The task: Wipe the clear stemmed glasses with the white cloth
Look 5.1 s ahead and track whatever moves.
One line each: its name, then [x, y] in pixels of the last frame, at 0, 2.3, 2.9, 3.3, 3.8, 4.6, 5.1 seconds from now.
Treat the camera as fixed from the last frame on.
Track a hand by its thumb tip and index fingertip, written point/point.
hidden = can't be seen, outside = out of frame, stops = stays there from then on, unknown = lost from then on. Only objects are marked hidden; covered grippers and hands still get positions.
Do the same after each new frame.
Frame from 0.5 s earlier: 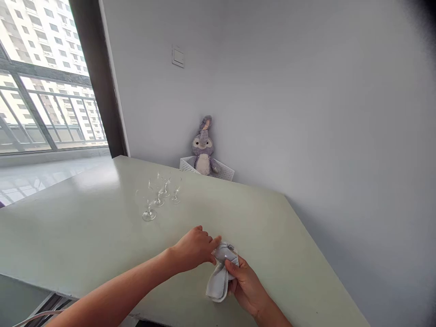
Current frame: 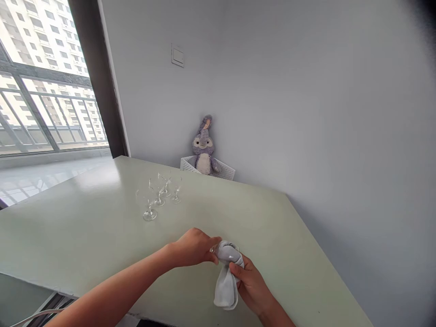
white cloth: [228, 274] [211, 230] [226, 224] [223, 236] [218, 256] [183, 290] [186, 276]
clear stemmed glass: [225, 252] [213, 235] [229, 223] [226, 215] [218, 218] [170, 208] [169, 200]
left hand: [220, 261]/[219, 245] [210, 242]/[209, 247] [217, 235]/[221, 236] [224, 223]/[227, 220] [222, 222]/[224, 221] [179, 214]/[173, 208] [175, 204]/[169, 198]
right hand: [231, 263]/[225, 257] [214, 242]/[208, 229] [243, 213]/[233, 211] unknown

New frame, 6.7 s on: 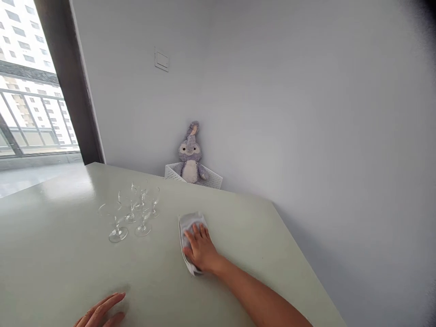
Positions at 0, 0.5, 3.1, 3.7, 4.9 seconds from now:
white cloth: [192, 238] [247, 208] [208, 283] [201, 267] [181, 257]
clear stemmed glass: [143, 221] [143, 221] [143, 221] [144, 216] [187, 232]
right hand: [185, 250]/[186, 233] [241, 210]/[243, 204] [212, 320]/[206, 287] [198, 271]/[194, 262] [182, 251]/[180, 249]

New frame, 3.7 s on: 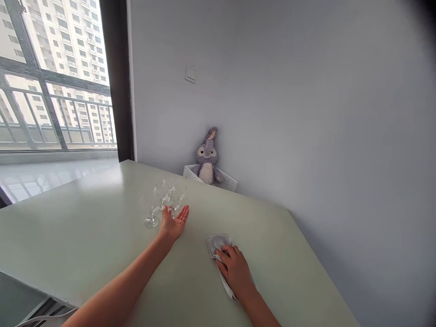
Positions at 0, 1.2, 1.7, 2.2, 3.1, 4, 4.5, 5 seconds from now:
white cloth: [222, 256] [208, 243] [210, 246] [213, 250] hidden [210, 244] stops
clear stemmed glass: [173, 207] [211, 225] [214, 228] [212, 228] [216, 231] stops
left hand: [167, 205]/[172, 207] [215, 230]/[213, 217] [212, 222]/[216, 216] [212, 222]/[218, 222] [213, 226]/[219, 220] [213, 222]/[216, 220] [212, 223]/[216, 222] [214, 226]/[219, 223]
right hand: [219, 260]/[215, 252] [209, 238]/[206, 237] [213, 241]/[211, 244] [218, 235]/[213, 238] unknown

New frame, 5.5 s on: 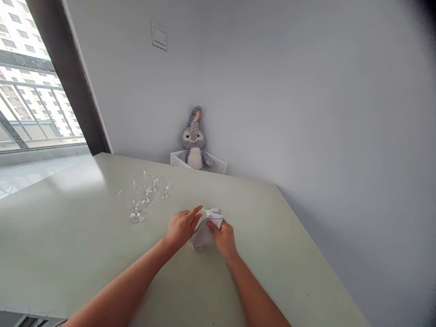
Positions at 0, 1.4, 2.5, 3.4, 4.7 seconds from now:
white cloth: [206, 228] [213, 234] [200, 220] [198, 231] [190, 255]
clear stemmed glass: [206, 220] [209, 224] [218, 209] [197, 218] [267, 197]
left hand: [199, 215]/[203, 208] [200, 229]/[205, 232] [205, 223]/[201, 207] [187, 203]/[179, 194] [199, 214]/[195, 201]
right hand: [208, 224]/[208, 227] [216, 204]/[217, 217] [211, 217]/[208, 213] [206, 218]/[204, 220] [261, 204]/[261, 206]

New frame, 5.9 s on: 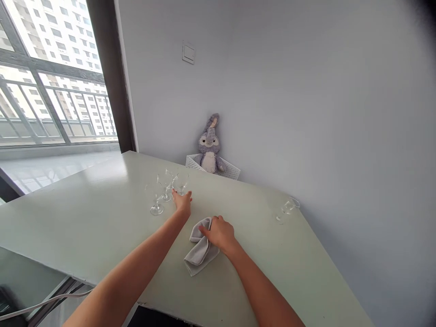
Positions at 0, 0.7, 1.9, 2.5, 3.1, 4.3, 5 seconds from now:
white cloth: [201, 247] [240, 259] [222, 223] [223, 231] [213, 233] [225, 215] [225, 212]
clear stemmed glass: [182, 188] [206, 199] [214, 214] [218, 222] [214, 216] [210, 210] [213, 214]
left hand: [190, 191]/[173, 185] [208, 205]/[202, 191] [219, 224]/[222, 207] [217, 213]/[226, 215] [214, 211]/[221, 212] [208, 207]/[210, 210] [216, 217]/[218, 215]
right hand: [202, 228]/[210, 225] [246, 229]/[245, 232] [219, 227]/[218, 228] [212, 240]/[214, 243] [219, 226]/[215, 227] [224, 240]/[221, 219] [234, 213]/[228, 211]

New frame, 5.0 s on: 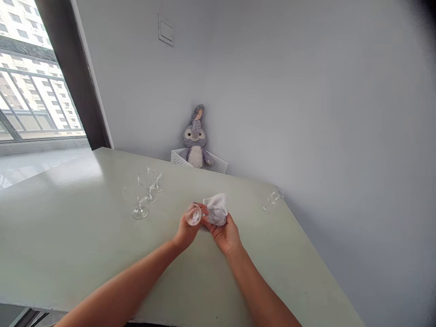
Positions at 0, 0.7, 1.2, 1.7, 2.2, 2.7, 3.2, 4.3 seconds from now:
white cloth: [216, 211] [220, 247] [220, 247] [220, 247] [220, 247] [220, 247] [217, 241] [219, 230]
clear stemmed glass: [203, 214] [201, 204] [228, 207] [261, 195] stops
clear stemmed glass: [155, 179] [155, 179] [155, 179] [155, 179] [155, 179] [155, 179] [156, 180] [206, 201]
left hand: [206, 217]/[208, 214] [201, 215]/[211, 214] [203, 216]/[215, 214] [200, 213]/[210, 208] [197, 212]/[205, 209] [174, 191]/[158, 189] [168, 181]/[153, 181] [198, 195]/[201, 197]
right hand: [224, 209]/[218, 209] [221, 224]/[219, 232] [216, 224]/[214, 226] [253, 204]/[252, 207] [255, 205]/[256, 204] [247, 222]/[245, 217] [208, 251]/[210, 239] [239, 207]/[229, 203]

